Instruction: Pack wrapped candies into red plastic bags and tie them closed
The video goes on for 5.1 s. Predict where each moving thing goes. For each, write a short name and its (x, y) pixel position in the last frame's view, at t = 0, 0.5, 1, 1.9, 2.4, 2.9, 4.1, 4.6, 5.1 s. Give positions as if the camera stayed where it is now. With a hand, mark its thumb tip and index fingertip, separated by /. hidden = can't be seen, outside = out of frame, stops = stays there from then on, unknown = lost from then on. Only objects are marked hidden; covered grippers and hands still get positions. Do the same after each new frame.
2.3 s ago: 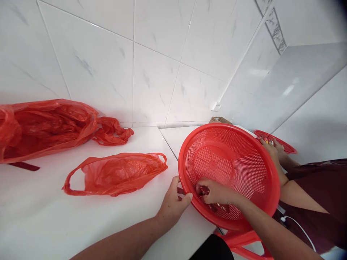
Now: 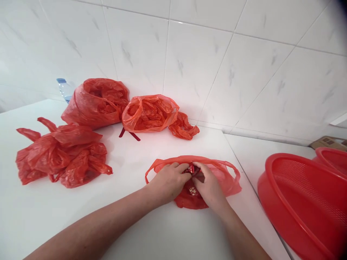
left hand: (183, 180)/(189, 181) (180, 176)/(180, 174) (178, 173)/(179, 171) (187, 175)/(179, 171) (181, 174)/(179, 174) (177, 173)/(177, 177) (184, 168)/(182, 168) (182, 169)/(182, 168) (180, 168)/(181, 167)
right hand: (195, 177)/(192, 163) (192, 176)/(191, 164) (194, 172)/(189, 160) (195, 176)/(197, 172) (198, 174)/(199, 173) (198, 173)/(198, 174) (198, 171)/(197, 172) (197, 173)/(196, 170) (197, 173)/(196, 168)

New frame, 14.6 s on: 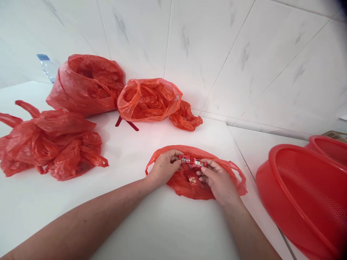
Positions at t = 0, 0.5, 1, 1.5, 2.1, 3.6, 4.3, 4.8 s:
small red wrapped candy: (200, 163) (200, 163) (200, 164) (199, 164) (199, 164) (194, 171) (199, 176) (201, 170)
small red wrapped candy: (185, 159) (186, 159) (185, 159) (184, 158) (184, 158) (187, 169) (191, 170) (189, 165)
left hand: (180, 162)/(184, 158) (180, 162)/(185, 158) (180, 161)/(185, 158) (179, 160)/(183, 156) (179, 160)/(184, 156) (191, 172)/(194, 175) (189, 166)/(191, 171) (186, 161)/(188, 165)
right hand: (202, 166)/(201, 161) (205, 163)/(202, 162) (204, 164)/(202, 162) (202, 167)/(201, 161) (202, 167)/(201, 162) (195, 170)/(194, 177) (199, 167)/(200, 177) (206, 163)/(200, 165)

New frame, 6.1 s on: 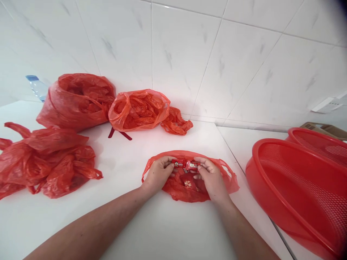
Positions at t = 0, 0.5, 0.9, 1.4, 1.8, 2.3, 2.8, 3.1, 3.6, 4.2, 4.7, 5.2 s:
small red wrapped candy: (192, 165) (192, 165) (193, 165) (192, 165) (193, 164) (193, 163) (193, 164) (201, 166) (210, 174) stops
right hand: (199, 165)/(194, 159) (198, 166)/(193, 159) (198, 166)/(194, 160) (197, 168)/(193, 159) (197, 167)/(193, 160) (195, 166)/(193, 159) (196, 166)/(193, 160) (202, 168)/(201, 160) (210, 157)/(202, 160) (210, 158)/(197, 159) stops

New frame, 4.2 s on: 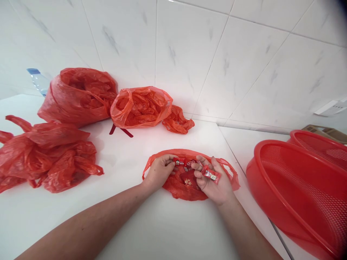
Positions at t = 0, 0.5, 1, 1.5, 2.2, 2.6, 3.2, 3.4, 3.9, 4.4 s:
small red wrapped candy: (211, 175) (211, 175) (211, 176) (215, 176) (201, 174) (201, 176) (197, 166) (193, 166) (190, 172) (191, 174)
small red wrapped candy: (179, 162) (180, 163) (180, 163) (180, 163) (180, 163) (180, 164) (180, 164) (181, 164) (183, 169) (183, 170)
left hand: (175, 163)/(180, 160) (175, 163)/(180, 161) (174, 163)/(180, 161) (174, 163)/(180, 161) (174, 164)/(180, 161) (174, 164)/(180, 161) (175, 164)/(182, 161) (175, 164)/(182, 161) (182, 171)/(189, 172) (180, 172)/(187, 173)
right hand: (211, 157)/(198, 158) (211, 157)/(198, 158) (211, 158)/(199, 158) (213, 157)/(202, 162) (199, 161)/(198, 164) (199, 161)/(202, 169) (201, 163)/(199, 159) (194, 166)/(191, 163) (188, 173)/(188, 176) (187, 174)/(187, 177)

